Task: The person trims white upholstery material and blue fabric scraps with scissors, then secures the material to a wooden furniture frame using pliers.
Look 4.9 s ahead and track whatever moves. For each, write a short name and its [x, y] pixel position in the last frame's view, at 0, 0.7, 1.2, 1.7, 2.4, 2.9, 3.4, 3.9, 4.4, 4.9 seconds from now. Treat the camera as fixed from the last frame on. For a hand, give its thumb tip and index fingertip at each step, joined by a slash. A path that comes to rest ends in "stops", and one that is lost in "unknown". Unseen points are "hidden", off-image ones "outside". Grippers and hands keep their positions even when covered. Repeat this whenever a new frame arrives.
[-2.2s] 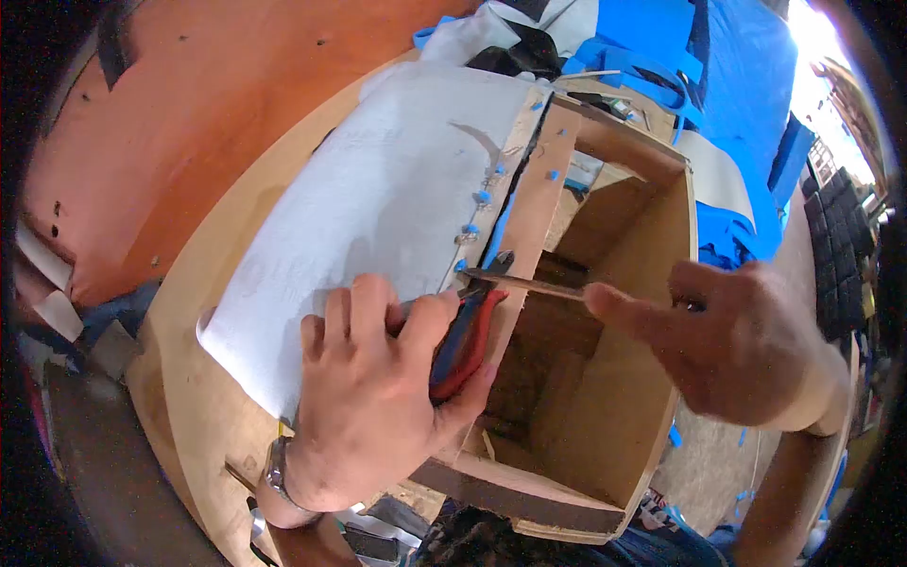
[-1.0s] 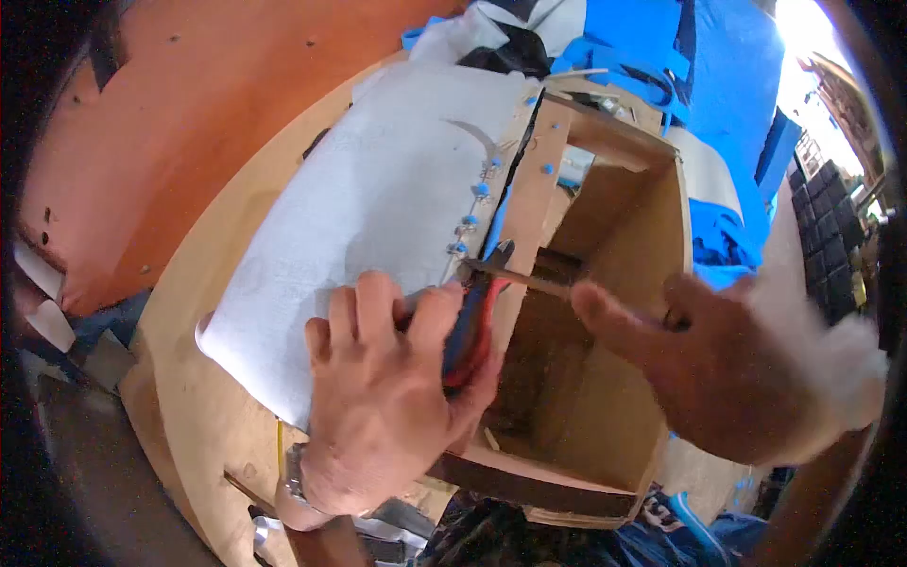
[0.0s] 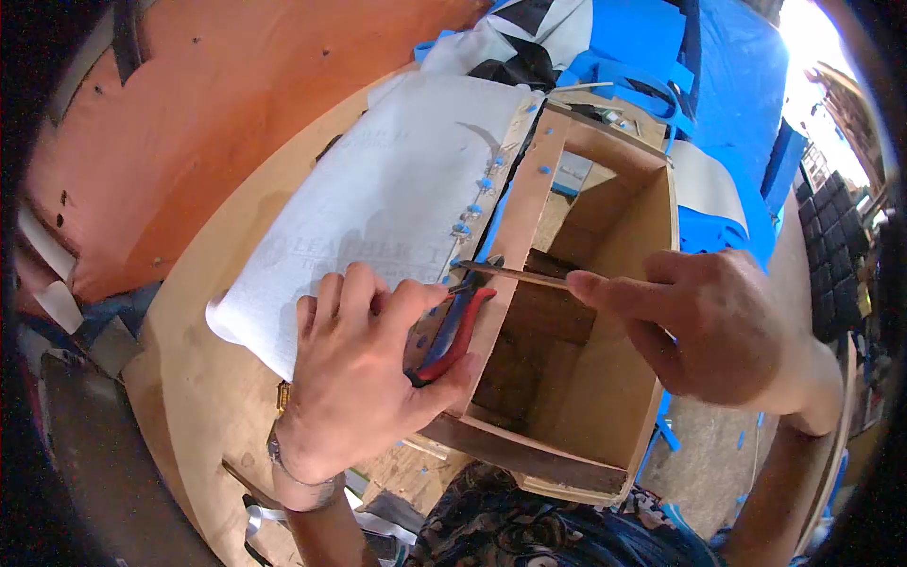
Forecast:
red-handled cutting pliers: [461, 319] [460, 320] [456, 323] [459, 322] [452, 338] [452, 353] [447, 362] [455, 359] stops
long flat screwdriver: [556, 282] [549, 301] [552, 286] [537, 312] [531, 301] [545, 333] [539, 324] [497, 310] [542, 318] [544, 324]
left hand: [446, 365]/[425, 299] [447, 368]/[426, 303] [445, 372]/[424, 305] [445, 374]/[424, 313] [447, 380]/[426, 322] [449, 394]/[427, 342] [446, 405]/[423, 351] [454, 401]/[430, 348] stops
right hand: [644, 321]/[587, 288] [617, 358]/[574, 301] [649, 317]/[591, 292] [594, 370]/[555, 307] [645, 337]/[564, 306] [608, 383]/[565, 334] [645, 363]/[582, 335] [568, 355]/[517, 317] [656, 354]/[586, 323] [663, 354]/[595, 326]

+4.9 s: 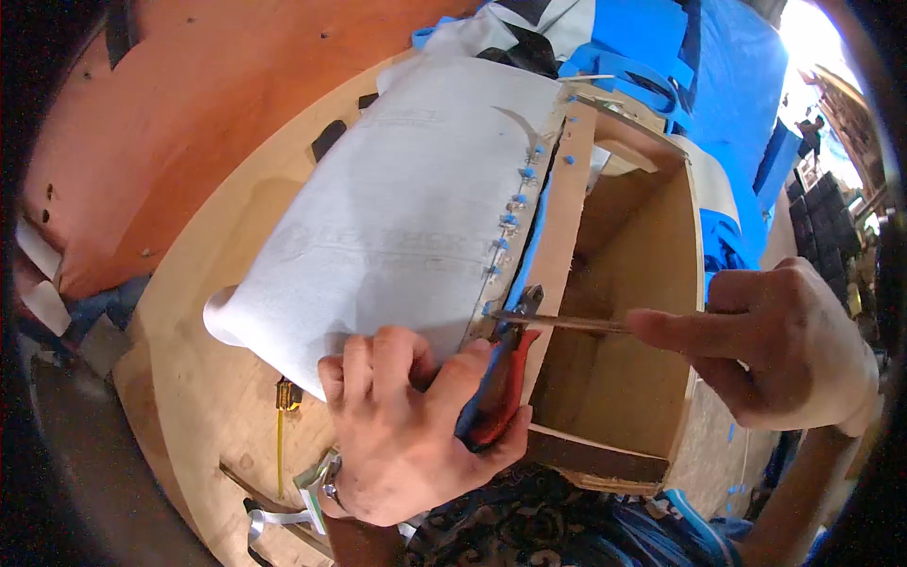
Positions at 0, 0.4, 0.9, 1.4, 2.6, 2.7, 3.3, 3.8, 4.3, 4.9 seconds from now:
red-handled cutting pliers: [506, 363] [504, 364] [505, 365] [504, 363] [504, 369] [501, 369] [505, 367] [504, 366] [497, 378] [481, 378]
long flat screwdriver: [602, 326] [596, 329] [601, 345] [595, 343] [610, 358] [604, 355] [597, 351] [586, 351] [619, 388] [793, 329]
left hand: [502, 411]/[480, 353] [493, 411]/[474, 360] [499, 406]/[478, 359] [503, 399]/[482, 356] [495, 408]/[477, 360] [498, 407]/[480, 360] [497, 407]/[479, 357] [493, 404]/[478, 358] [500, 404]/[476, 379] [499, 398]/[474, 365]
right hand: [712, 354]/[657, 329] [719, 367]/[641, 333] [669, 395]/[630, 353] [692, 401]/[639, 357] [669, 426]/[634, 368] [681, 417]/[634, 362] [685, 411]/[630, 364] [633, 397]/[612, 356] [630, 427]/[634, 375] [784, 339]/[794, 301]

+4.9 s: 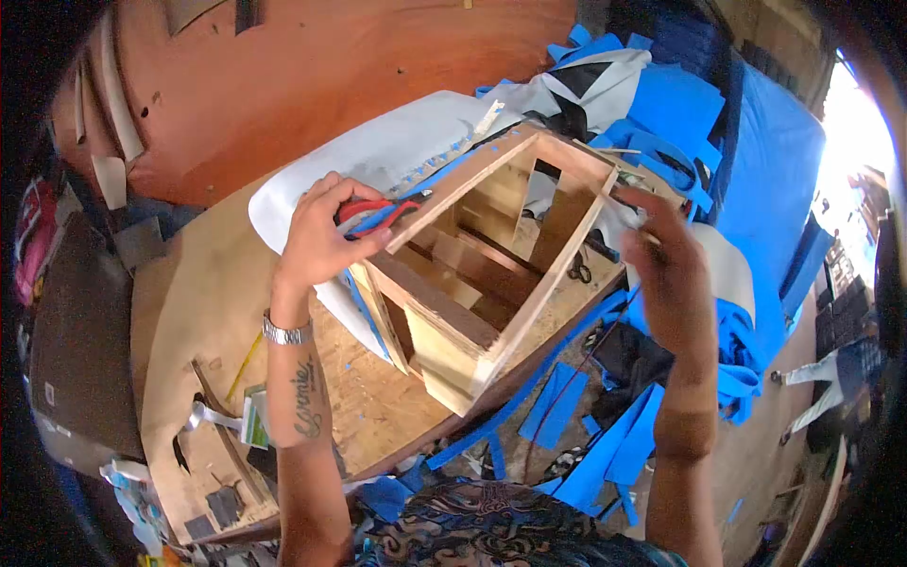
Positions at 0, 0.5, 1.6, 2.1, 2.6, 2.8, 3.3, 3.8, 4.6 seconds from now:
long flat screwdriver: [633, 220] [657, 445] [676, 438] [810, 409] [735, 315] [477, 218] [415, 205] [418, 249] [407, 236]
left hand: [383, 236]/[373, 205] [386, 231]/[375, 201] [384, 228]/[375, 201] [384, 229]/[376, 201] [361, 256]/[356, 211] [355, 255]/[353, 206] [359, 250]/[358, 206] [365, 249]/[359, 205] [355, 255]/[357, 213]
right hand: [621, 226]/[622, 190] [665, 443]/[653, 432] [677, 426]/[667, 438] [820, 402]/[807, 403] [719, 338]/[733, 286] [517, 266]/[498, 216] [455, 226]/[424, 202] [414, 311]/[421, 241] [431, 290]/[403, 220]

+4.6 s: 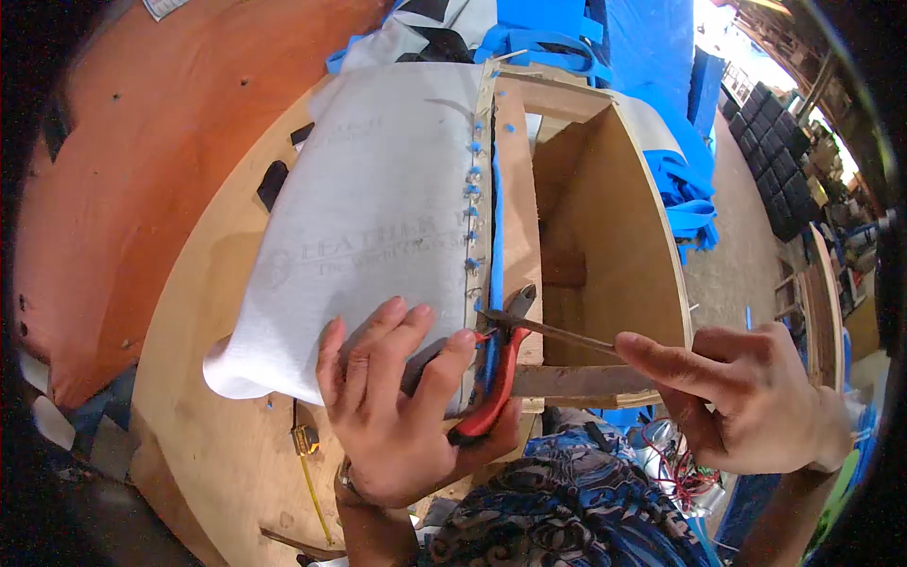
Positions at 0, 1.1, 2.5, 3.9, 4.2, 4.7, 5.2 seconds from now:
red-handled cutting pliers: [499, 357] [492, 385] [492, 388] [489, 415] [494, 408] [478, 439] [496, 414]
long flat screwdriver: [595, 344] [595, 384] [589, 380] [573, 415] [550, 403] [586, 431] [597, 413]
left hand: [504, 399]/[458, 344] [492, 421]/[455, 377] [494, 428]/[454, 381] [486, 445]/[456, 401] [495, 441]/[465, 401] [481, 471]/[448, 435] [496, 448]/[452, 443]
right hand: [675, 389]/[620, 342] [669, 428]/[617, 396] [686, 432]/[615, 394] [668, 479]/[597, 454] [566, 473]/[566, 421] [657, 483]/[622, 441] [688, 453]/[623, 435]

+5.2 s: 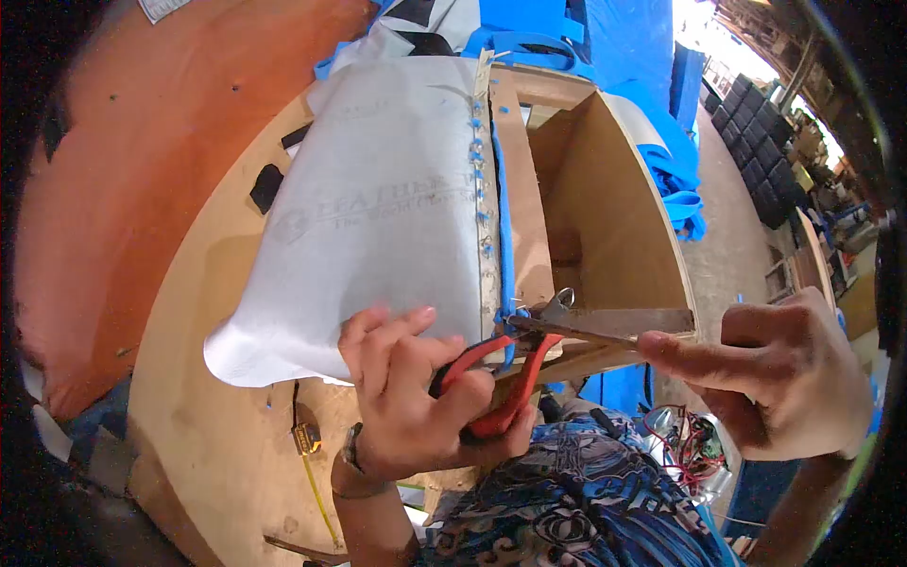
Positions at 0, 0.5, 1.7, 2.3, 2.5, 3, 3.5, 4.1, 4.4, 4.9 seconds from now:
red-handled cutting pliers: [514, 360] [520, 363] [508, 390] [507, 383] [511, 383] [515, 385] [510, 388] [514, 385] [496, 389] [509, 378]
long flat screwdriver: [616, 340] [588, 363] [610, 385] [612, 376] [616, 367] [610, 366] [569, 379] [613, 373] [560, 386] [603, 376]
left hand: [516, 399]/[472, 393] [511, 408]/[460, 407] [494, 422]/[447, 418] [504, 421]/[452, 414] [500, 421]/[443, 416] [498, 420]/[450, 413] [508, 429]/[451, 417] [507, 425]/[455, 414] [500, 432]/[454, 419] [511, 424]/[450, 409]
right hand: [709, 376]/[647, 351] [631, 425]/[611, 375] [699, 436]/[634, 393] [680, 416]/[640, 381] [688, 417]/[648, 379] [717, 417]/[656, 370] [611, 423]/[592, 389] [706, 431]/[645, 382] [624, 439]/[580, 381] [668, 425]/[625, 384]

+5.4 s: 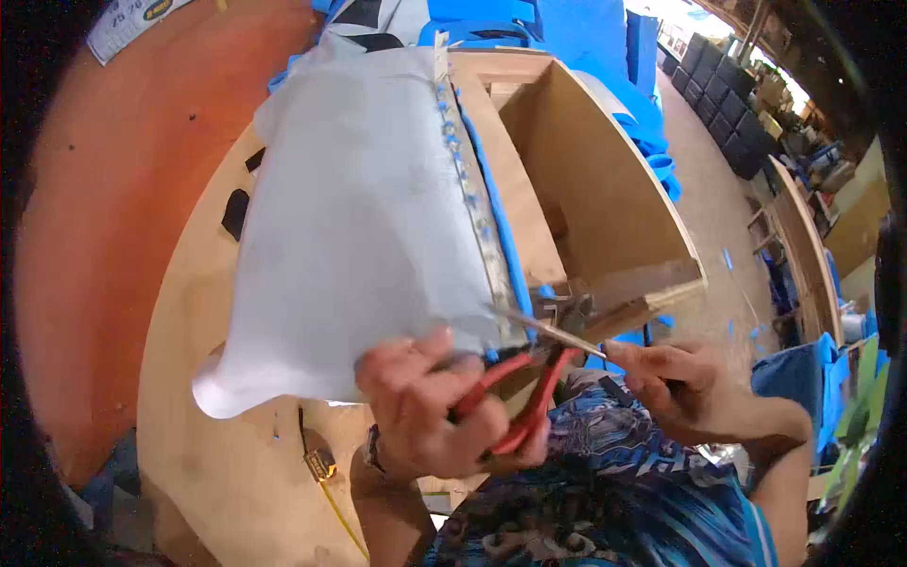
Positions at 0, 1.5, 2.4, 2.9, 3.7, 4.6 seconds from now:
red-handled cutting pliers: [536, 371] [541, 365] [540, 367] [533, 359] [522, 368] [519, 359]
long flat screwdriver: [588, 347] [627, 359] [645, 342] [622, 353] [612, 356] [630, 349]
left hand: [528, 409]/[474, 413] [547, 426]/[483, 416] [549, 409]/[487, 411] [546, 395]/[492, 406] [527, 403]/[483, 414] [529, 402]/[483, 402]
right hand: [635, 396]/[603, 349] [681, 399]/[648, 364] [719, 379]/[670, 346] [683, 387]/[647, 354] [672, 402]/[639, 359] [681, 393]/[658, 344]

